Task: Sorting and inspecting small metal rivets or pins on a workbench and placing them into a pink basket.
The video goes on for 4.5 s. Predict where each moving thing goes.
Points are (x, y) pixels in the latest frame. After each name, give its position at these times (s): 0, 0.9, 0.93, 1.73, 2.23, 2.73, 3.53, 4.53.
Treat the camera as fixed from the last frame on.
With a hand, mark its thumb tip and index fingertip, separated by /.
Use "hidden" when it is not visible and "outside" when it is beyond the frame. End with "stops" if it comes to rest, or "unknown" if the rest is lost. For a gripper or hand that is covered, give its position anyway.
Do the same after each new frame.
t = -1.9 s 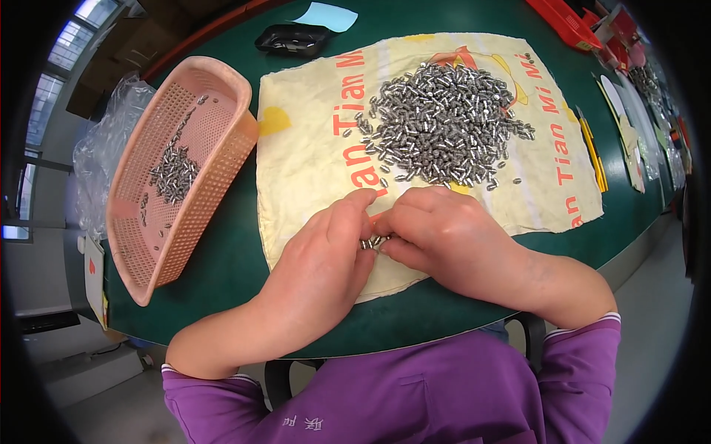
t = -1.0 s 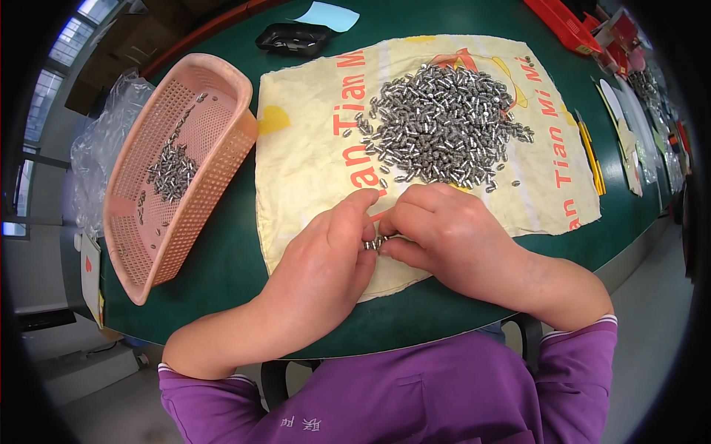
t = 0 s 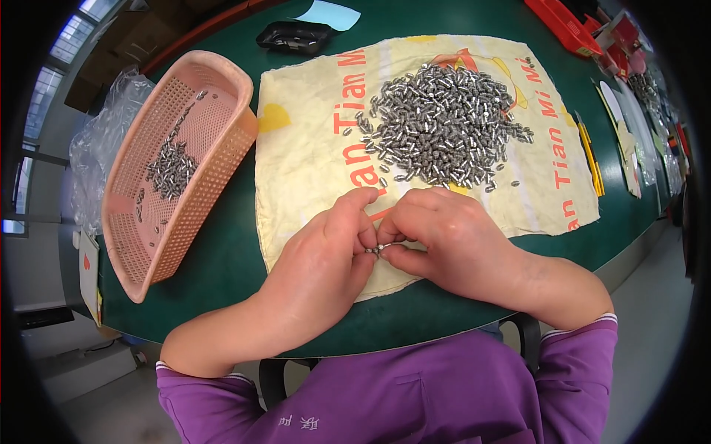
small bunch of silver metal pins: (379, 249) (381, 248) (381, 248) (377, 250) (376, 247) (376, 250) (376, 246) (447, 122)
single silver metal pin: (369, 251) (356, 252) (356, 252) (351, 230) (349, 227) (345, 235) hidden hidden
left hand: (362, 258)/(371, 198) (346, 260)/(366, 219) (347, 261)/(362, 226) (345, 231)/(346, 211) (342, 229)/(351, 216) (343, 240)/(344, 230) (354, 262)/(346, 242) (365, 246)/(365, 218)
right hand: (395, 252)/(396, 240) (397, 261)/(393, 240) (397, 261)/(394, 240) (393, 262)/(388, 240) (392, 259)/(387, 236) (393, 260)/(388, 238) (383, 264)/(383, 242) (455, 105)/(423, 118)

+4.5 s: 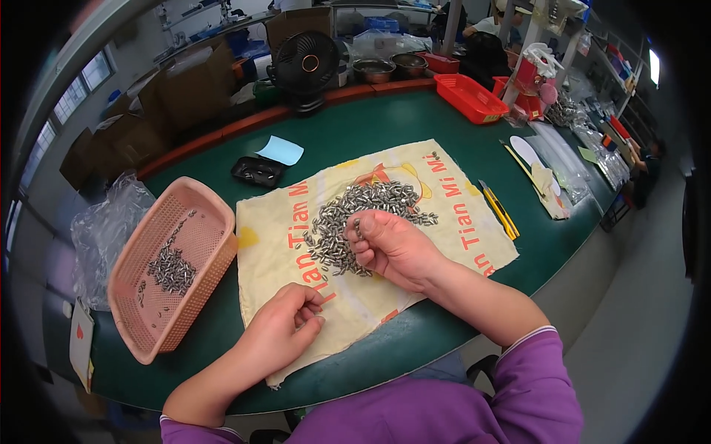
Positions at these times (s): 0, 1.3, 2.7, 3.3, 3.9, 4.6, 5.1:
small bunch of silver metal pins: (357, 228) (331, 256) (328, 271) (327, 265) hidden hidden hidden
left hand: (320, 320)/(317, 302) (307, 282)/(332, 296) (321, 295)/(328, 289) (323, 284)/(323, 273) (307, 264)/(307, 254) (301, 273)/(302, 262) (307, 280)/(306, 266)
right hand: (358, 216)/(342, 228) (334, 248)/(324, 255) (327, 266)/(317, 264) (326, 260)/(322, 267) (311, 264)/(306, 262) (314, 280)/(309, 270) (317, 286)/(314, 277)

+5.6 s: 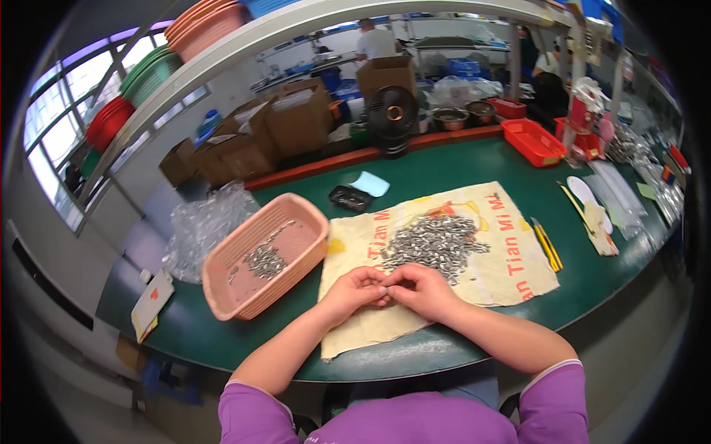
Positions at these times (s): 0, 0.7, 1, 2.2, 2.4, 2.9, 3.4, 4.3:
left hand: (384, 289)/(387, 279) (395, 284)/(399, 275) (392, 286)/(396, 277) (391, 286)/(397, 271) (372, 310)/(373, 294) (326, 340)/(320, 334) (318, 332)/(314, 331) (266, 357)/(293, 350)
right hand: (389, 290)/(387, 284) (398, 286)/(398, 281) (395, 290)/(395, 284) (400, 284)/(397, 278) (404, 283)/(402, 277) (406, 271)/(407, 268) (399, 267)/(403, 264) (291, 365)/(277, 366)

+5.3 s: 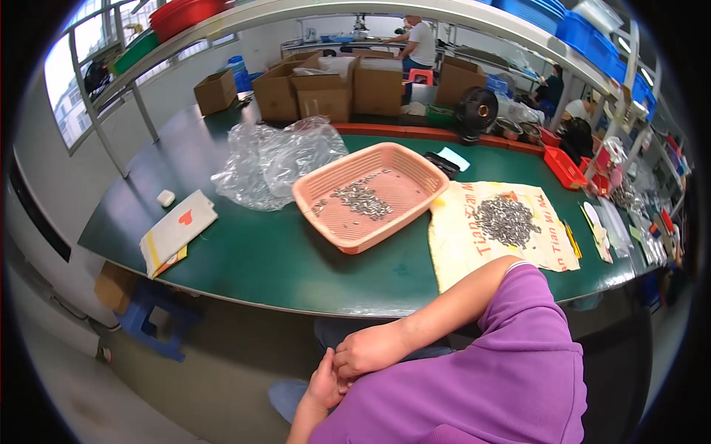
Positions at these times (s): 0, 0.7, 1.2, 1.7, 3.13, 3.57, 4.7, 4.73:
small black desk fan: (475, 112) (475, 112) (473, 109) (478, 112) (480, 179) (499, 118) (504, 128) (497, 130)
left hand: (322, 347)/(351, 353) (307, 326)/(312, 324) (314, 322)/(315, 323) (318, 321)/(319, 324) (407, 166)/(407, 163) (363, 194)/(370, 193) (280, 375)/(287, 372) (281, 378)/(289, 375)
right hand: (356, 382)/(351, 374) (482, 121)/(475, 135) (482, 121)/(458, 124) (479, 126)/(468, 125) (479, 190)/(444, 200) (511, 129)/(488, 126) (506, 135)/(498, 144) (508, 132)/(501, 141)

